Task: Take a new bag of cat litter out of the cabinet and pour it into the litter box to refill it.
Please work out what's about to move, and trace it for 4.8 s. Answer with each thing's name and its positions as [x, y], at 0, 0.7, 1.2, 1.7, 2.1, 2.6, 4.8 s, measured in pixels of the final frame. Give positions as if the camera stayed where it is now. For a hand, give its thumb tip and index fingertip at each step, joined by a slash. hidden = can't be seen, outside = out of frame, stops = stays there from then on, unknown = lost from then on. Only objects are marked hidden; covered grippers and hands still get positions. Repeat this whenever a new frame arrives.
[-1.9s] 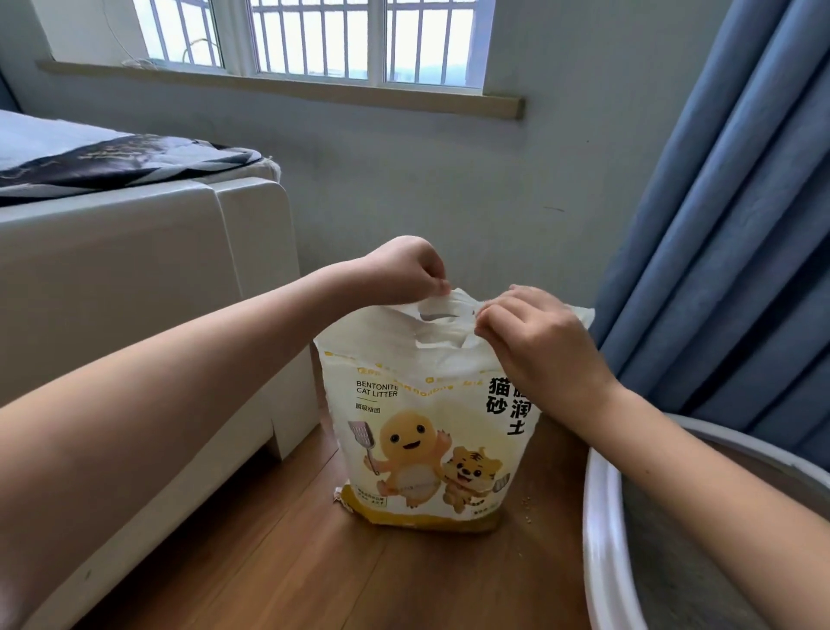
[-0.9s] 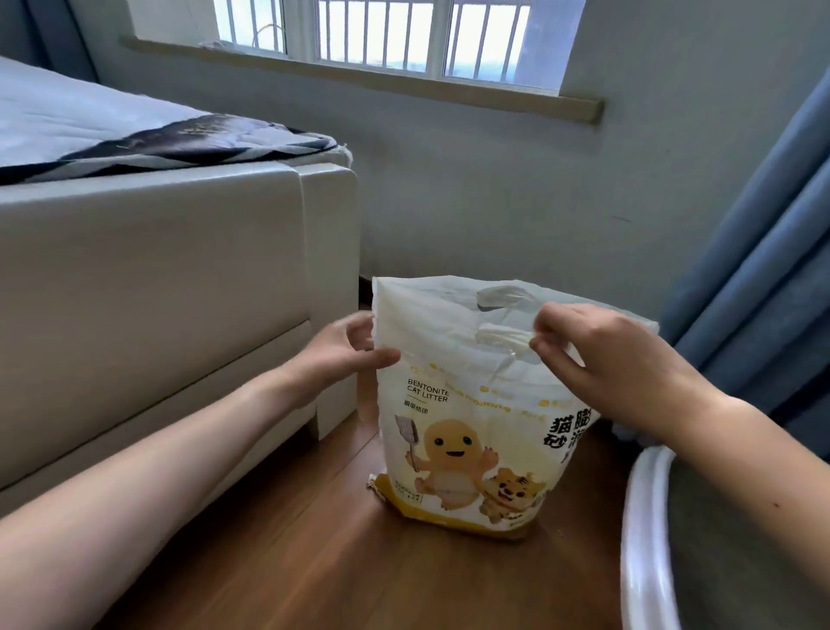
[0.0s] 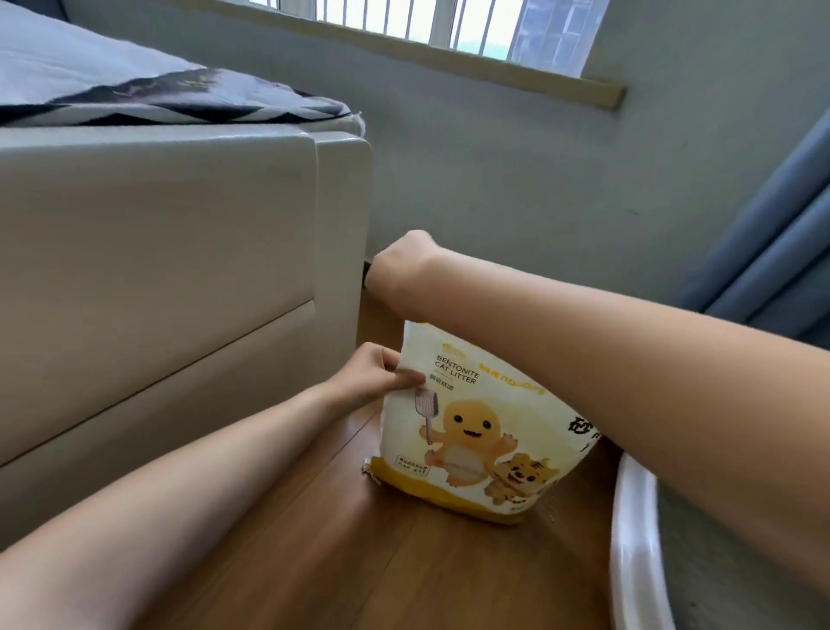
white and yellow cat litter bag: [475, 422] [688, 443] outside [787, 516] [765, 523] [766, 489] [765, 395]
left hand: [423, 379]/[423, 384] [694, 345]/[685, 353] outside [806, 443]/[783, 442] [589, 453]/[577, 443] [630, 385]/[622, 380] unknown
right hand: [402, 289]/[400, 295] outside outside outside outside outside outside

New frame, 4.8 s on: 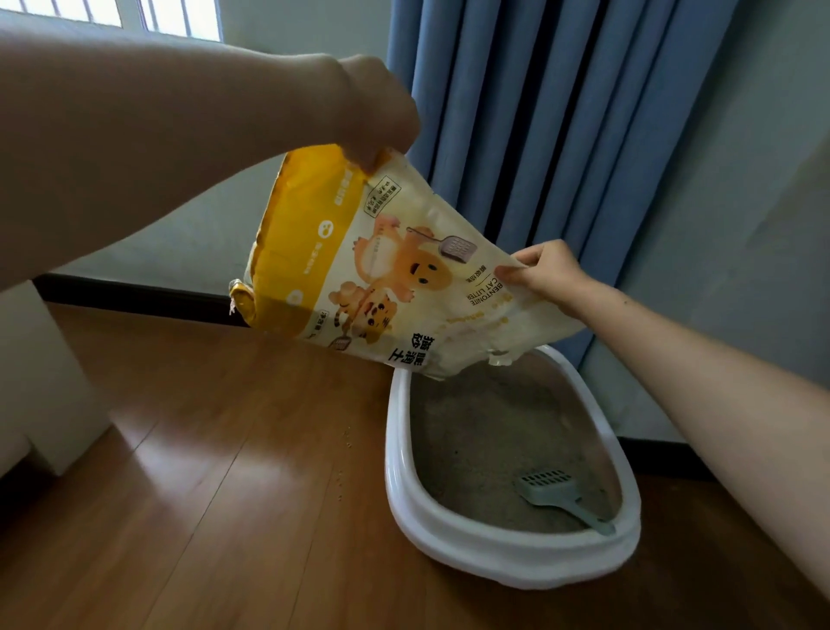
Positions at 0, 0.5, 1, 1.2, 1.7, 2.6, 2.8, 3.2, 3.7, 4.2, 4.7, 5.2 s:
white and yellow cat litter bag: [399, 275] [410, 277] [415, 269] [406, 271] [380, 312] [397, 314] [405, 321] [386, 328] [365, 310] [327, 268] [334, 281] [336, 286]
right hand: [493, 271]/[493, 271] [503, 270]/[503, 272] [501, 269]/[502, 273] [494, 269]/[496, 274] [459, 261]/[458, 266] [425, 221]/[426, 226] [419, 221]/[417, 220] [453, 234]/[458, 202] [502, 330]/[503, 299] [473, 257]/[477, 260] [462, 219]/[465, 228] [453, 196]/[449, 204]

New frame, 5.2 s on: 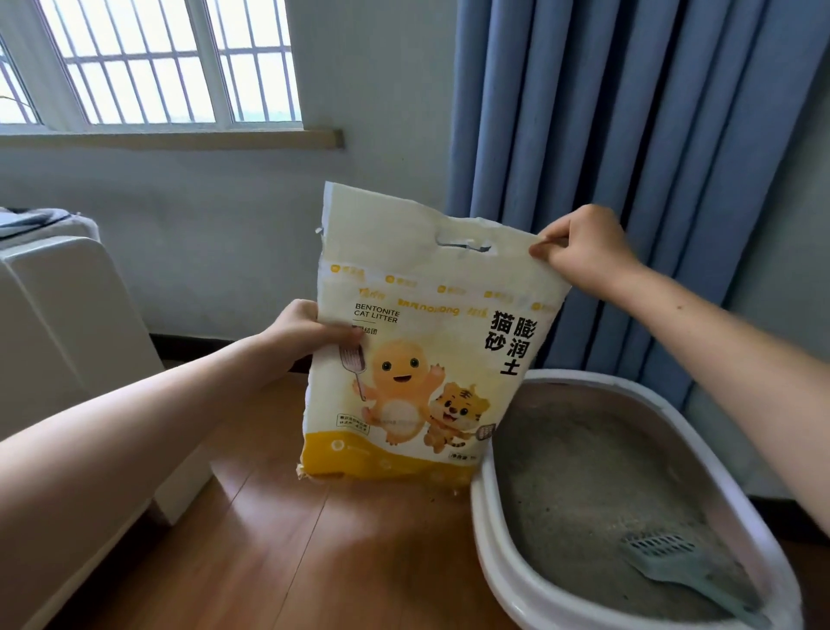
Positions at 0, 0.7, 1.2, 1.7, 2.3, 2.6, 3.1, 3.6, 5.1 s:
white and yellow cat litter bag: [418, 343] [427, 339] [434, 362] [423, 354] [390, 362] [304, 371] [130, 454] [80, 473] [313, 486]
left hand: [361, 339]/[358, 331] [386, 283]/[379, 282] [424, 300]/[416, 298] [395, 294]/[385, 290] [332, 310]/[328, 309] [224, 335]/[229, 336] [46, 453]/[45, 452] outside [378, 446]/[370, 400]
right hand: [531, 245]/[527, 252] [539, 250]/[546, 261] [574, 315]/[581, 304] [538, 362]/[532, 358] [494, 304]/[495, 301] [405, 284]/[408, 284] [221, 325]/[218, 329] [148, 334]/[148, 339] [415, 377]/[414, 380]

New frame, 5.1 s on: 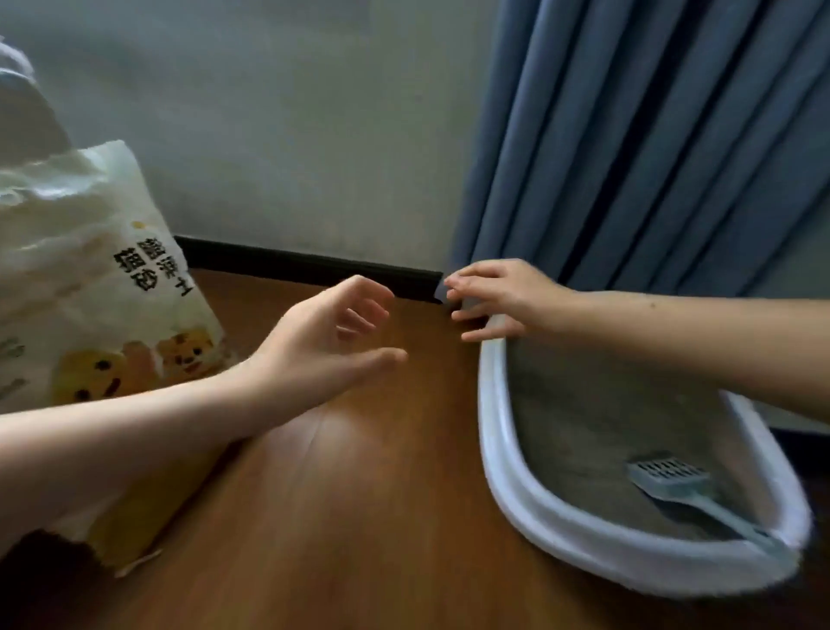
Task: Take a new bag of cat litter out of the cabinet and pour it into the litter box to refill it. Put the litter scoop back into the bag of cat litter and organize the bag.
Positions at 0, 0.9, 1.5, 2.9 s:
light blue slotted litter scoop: hidden [697, 444] [588, 360] [637, 427]
left hand: [409, 359]/[399, 307] [568, 424]/[559, 410] [560, 410]/[559, 414] [552, 410]/[557, 418]
right hand: [448, 286]/[444, 290] [734, 441]/[733, 444] [595, 381]/[583, 357] [652, 447]/[632, 413]

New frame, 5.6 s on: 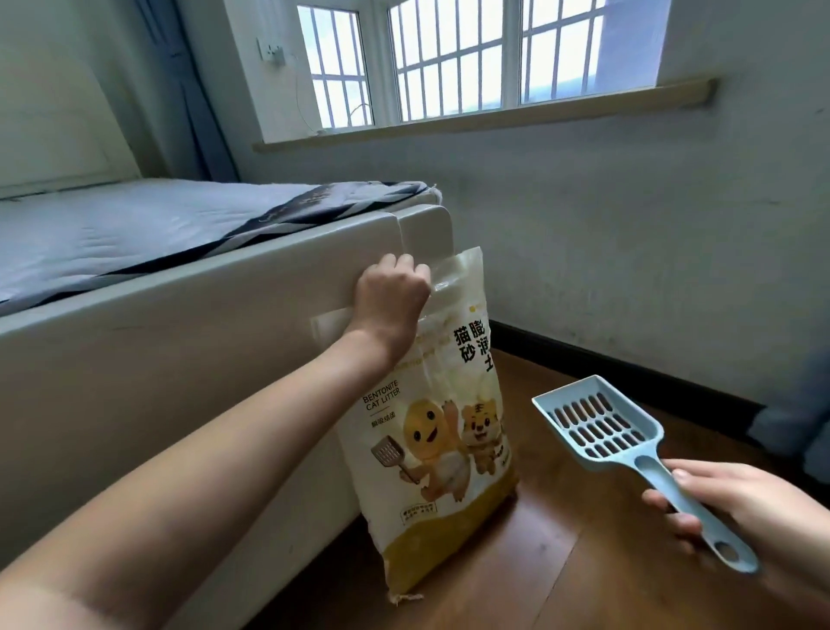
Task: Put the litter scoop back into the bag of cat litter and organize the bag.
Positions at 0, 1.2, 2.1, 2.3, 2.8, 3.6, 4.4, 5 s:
white and yellow cat litter bag: hidden [568, 539] [592, 529] [592, 531] [582, 542] [587, 570] [582, 577] [570, 549]
light blue slotted litter scoop: hidden outside outside outside [757, 627] hidden hidden hidden

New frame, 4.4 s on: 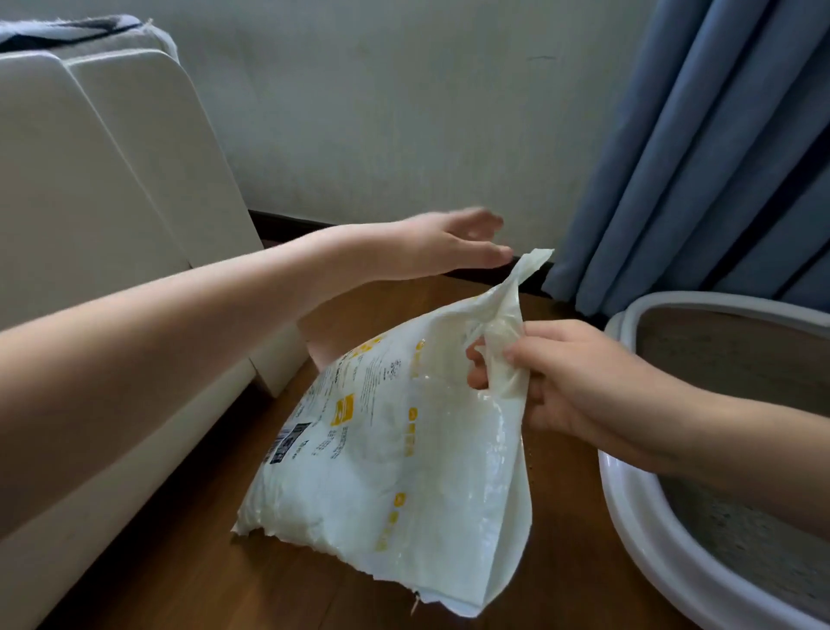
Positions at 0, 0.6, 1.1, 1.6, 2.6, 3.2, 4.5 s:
white and yellow cat litter bag: [396, 448] [394, 430] [381, 441] [388, 441] [372, 453] [370, 424] hidden
left hand: [504, 257]/[504, 228] [501, 315]/[509, 298] [502, 313]/[517, 292] [484, 292]/[503, 280] [416, 356]/[440, 342] [420, 323]/[425, 319] unknown
right hand: [495, 351]/[464, 349] [509, 400]/[525, 387] [482, 565]/[464, 523] [463, 573]/[465, 546] [417, 433]/[465, 456] [410, 460]/[403, 456] unknown

